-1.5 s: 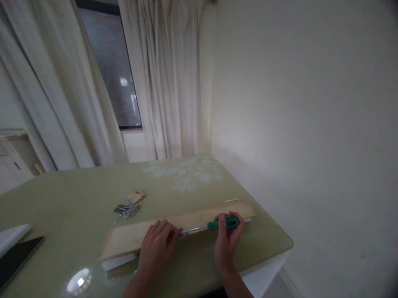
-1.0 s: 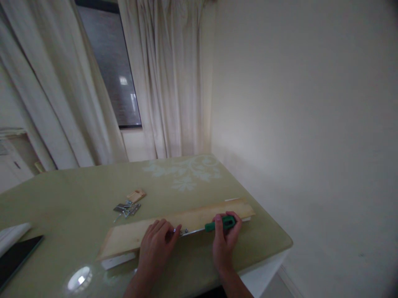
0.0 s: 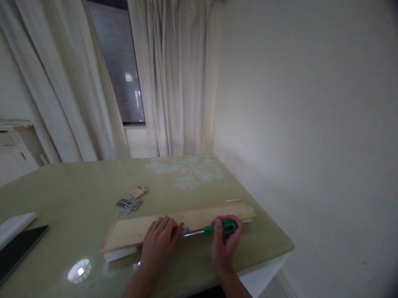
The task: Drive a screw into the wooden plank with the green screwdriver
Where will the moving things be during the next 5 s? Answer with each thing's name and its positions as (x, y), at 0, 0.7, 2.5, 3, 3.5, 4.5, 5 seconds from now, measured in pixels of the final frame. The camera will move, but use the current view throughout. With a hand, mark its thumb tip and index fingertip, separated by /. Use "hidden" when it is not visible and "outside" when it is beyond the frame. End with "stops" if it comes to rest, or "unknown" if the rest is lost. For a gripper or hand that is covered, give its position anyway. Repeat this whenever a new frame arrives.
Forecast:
green-handled screwdriver: (211, 230) (211, 227) (210, 227) (210, 227) (210, 227) (217, 226) (221, 225)
small metal screw: hidden hidden hidden hidden (112, 222) (184, 230) (186, 230)
left hand: (181, 224)/(175, 232) (181, 225)/(175, 233) (104, 232)/(107, 229) (105, 226)/(106, 227) (111, 231)/(104, 221) (182, 234)/(185, 231) (181, 235)/(188, 231)
right hand: (219, 219)/(227, 219) (218, 217)/(227, 217) (218, 218)/(226, 218) (217, 217)/(226, 217) (217, 217)/(226, 218) (225, 214)/(234, 215) (230, 213)/(239, 215)

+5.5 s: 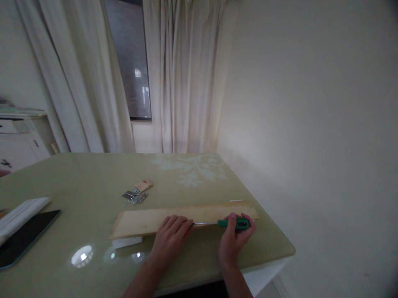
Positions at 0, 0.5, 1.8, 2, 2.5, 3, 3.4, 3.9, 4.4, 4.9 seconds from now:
green-handled screwdriver: (224, 223) (224, 221) (201, 201) (194, 205) (193, 204) (193, 206) (195, 204) (192, 207) (192, 205) (191, 203)
right hand: (235, 213)/(243, 216) (232, 210)/(241, 212) (198, 191)/(202, 187) (195, 199)/(188, 190) (189, 199)/(187, 191) (182, 195)/(196, 194) (185, 193)/(196, 188) (184, 197)/(183, 189) (191, 199)/(174, 192) (190, 201)/(180, 193)

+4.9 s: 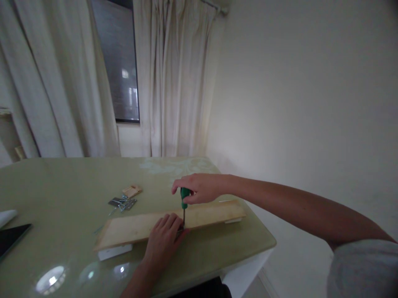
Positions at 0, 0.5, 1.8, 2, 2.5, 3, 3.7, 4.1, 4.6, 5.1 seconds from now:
right hand: (184, 203)/(174, 196) (176, 195)/(187, 190) (177, 204)/(179, 193) (173, 196)/(181, 191) (176, 202)/(173, 196) (178, 208)/(170, 194) (180, 202)/(173, 195) (178, 195)/(176, 192) (174, 195)/(185, 190) (172, 206)/(173, 192)

